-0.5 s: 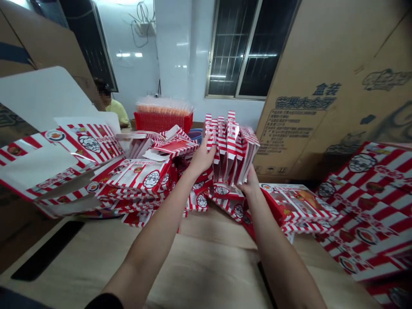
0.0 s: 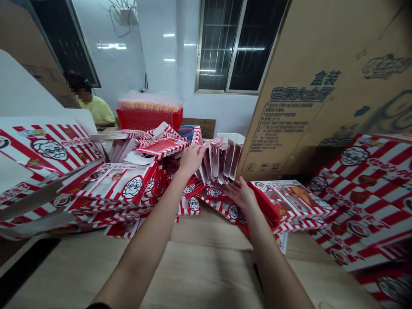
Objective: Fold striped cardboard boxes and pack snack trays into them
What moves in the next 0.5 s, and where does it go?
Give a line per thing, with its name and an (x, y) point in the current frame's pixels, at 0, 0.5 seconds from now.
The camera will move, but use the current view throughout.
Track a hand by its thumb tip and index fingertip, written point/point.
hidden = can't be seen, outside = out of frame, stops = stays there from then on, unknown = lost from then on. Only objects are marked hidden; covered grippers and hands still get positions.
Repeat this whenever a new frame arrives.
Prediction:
left hand: (203, 147)/(204, 147) (226, 147)/(219, 140)
right hand: (239, 177)/(234, 179) (228, 169)/(243, 159)

